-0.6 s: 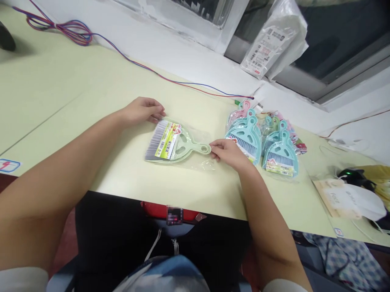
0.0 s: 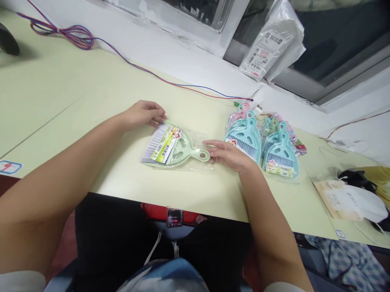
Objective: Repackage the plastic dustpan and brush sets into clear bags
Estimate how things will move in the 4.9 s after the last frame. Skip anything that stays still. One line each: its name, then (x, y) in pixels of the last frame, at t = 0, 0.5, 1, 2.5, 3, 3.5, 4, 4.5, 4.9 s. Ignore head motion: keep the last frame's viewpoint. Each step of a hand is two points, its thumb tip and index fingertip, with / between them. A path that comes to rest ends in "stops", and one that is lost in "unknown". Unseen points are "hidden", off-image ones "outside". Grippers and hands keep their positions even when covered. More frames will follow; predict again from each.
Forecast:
green dustpan and brush set in clear bag: (174, 148) (173, 146) (173, 145) (185, 152) (190, 145) (192, 128) (195, 129) stops
left hand: (167, 115)/(165, 116) (165, 118)/(164, 117) (158, 135)/(156, 133) (165, 143)/(169, 139) (167, 127)/(167, 126) (181, 119)/(190, 126) (174, 109)/(185, 116) (177, 114)/(184, 118) (177, 115)/(183, 120)
right hand: (208, 154)/(202, 144) (208, 152)/(204, 143) (207, 153)/(205, 147) (215, 164)/(220, 168) (220, 147)/(222, 150) (224, 138)/(226, 143) stops

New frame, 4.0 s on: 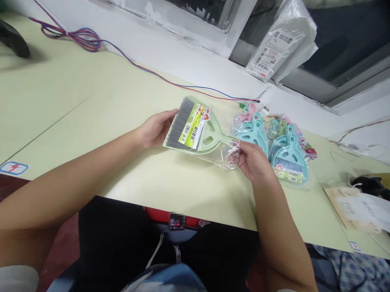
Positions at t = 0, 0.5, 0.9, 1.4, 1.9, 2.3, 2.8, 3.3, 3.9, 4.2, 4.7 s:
green dustpan and brush set in clear bag: (200, 131) (201, 133) (201, 133) (201, 134) (203, 134) (203, 134) (200, 138) (198, 143) (200, 140) (205, 132) (205, 133)
left hand: (179, 111)/(190, 118) (181, 116)/(188, 121) (181, 117)/(187, 122) (181, 119)/(186, 124) (185, 119)/(185, 122) (181, 120)/(182, 121) (182, 129)/(183, 117) (177, 112)/(176, 117) (178, 115)/(175, 119) (179, 129)/(177, 131) (178, 124)/(175, 125)

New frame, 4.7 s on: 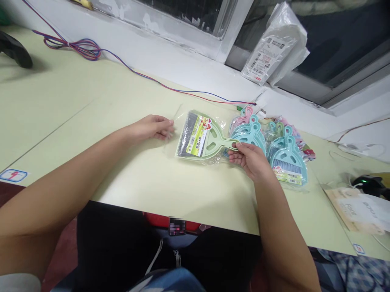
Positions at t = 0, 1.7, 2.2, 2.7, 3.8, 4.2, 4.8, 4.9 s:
green dustpan and brush set in clear bag: (203, 137) (284, 191) (289, 182) (292, 174) (303, 175) stops
left hand: (176, 128)/(174, 130) (171, 125)/(169, 127) (171, 125)/(168, 127) (171, 126)/(169, 127) (206, 174)/(211, 161) (219, 185)/(225, 175) (217, 182)/(224, 168) (213, 167)/(219, 157)
right hand: (234, 144)/(233, 147) (304, 165)/(303, 165) (308, 154)/(303, 155) (293, 143)/(299, 144) (181, 174)/(177, 168) unknown

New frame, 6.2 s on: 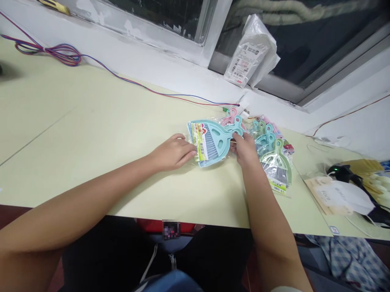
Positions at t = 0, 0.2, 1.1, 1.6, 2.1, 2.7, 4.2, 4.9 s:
light blue dustpan: (211, 142) (210, 139) (194, 128) (184, 121) (184, 132) (182, 147) (180, 166) (184, 165)
light blue hand brush: (213, 142) (211, 139) (195, 128) (185, 121) (186, 133) (183, 146) (181, 155) (178, 149)
yellow-green paper label card: (199, 142) (198, 138) (181, 126) (170, 117) (173, 128) (171, 141) (163, 132) (163, 132)
clear plastic bag: (212, 143) (211, 140) (200, 130) (230, 126) (257, 132) (253, 130) stops
left hand: (195, 153)/(196, 155) (189, 143)/(189, 147) (181, 128)/(175, 132) (172, 121)/(168, 125) (175, 129)/(169, 131) (173, 132)/(168, 136) (186, 161)/(190, 159) (182, 150)/(185, 150)
right hand: (231, 133)/(234, 133) (229, 133)/(233, 133) (211, 143)/(216, 137) (243, 135)/(249, 132) (267, 135)/(277, 129) (204, 154)/(199, 144) (199, 165)/(192, 157) (206, 163)/(203, 160)

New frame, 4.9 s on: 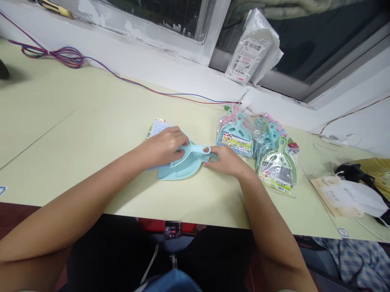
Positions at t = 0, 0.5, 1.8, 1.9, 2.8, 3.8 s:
light blue dustpan: (185, 165) (193, 170) (187, 164) stops
light blue hand brush: (178, 148) (143, 139) (142, 141) (142, 141) (129, 137) (129, 137)
clear plastic bag: (256, 128) (256, 128) (256, 128) (250, 123) (227, 125) (227, 125)
left hand: (182, 149)/(185, 149) (149, 131)/(146, 126) (148, 132)/(144, 126) (150, 127)/(145, 122) (170, 131)/(165, 136) unknown
right hand: (207, 163)/(204, 159) (219, 159)/(205, 154) (226, 138)/(221, 128) (241, 134)/(246, 124) (211, 143)/(213, 151) (208, 143)/(207, 150)

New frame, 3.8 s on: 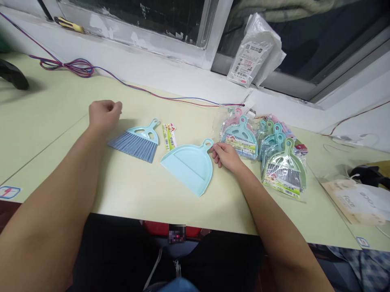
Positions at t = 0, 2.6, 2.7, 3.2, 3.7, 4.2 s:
light blue hand brush: (138, 141) (145, 148) (147, 150) (148, 149) (144, 150) (160, 153)
right hand: (211, 145)/(210, 152) (237, 131)/(231, 138) (226, 137)/(224, 147) (203, 154)/(210, 164) (202, 153)/(205, 162) (199, 154)/(201, 162)

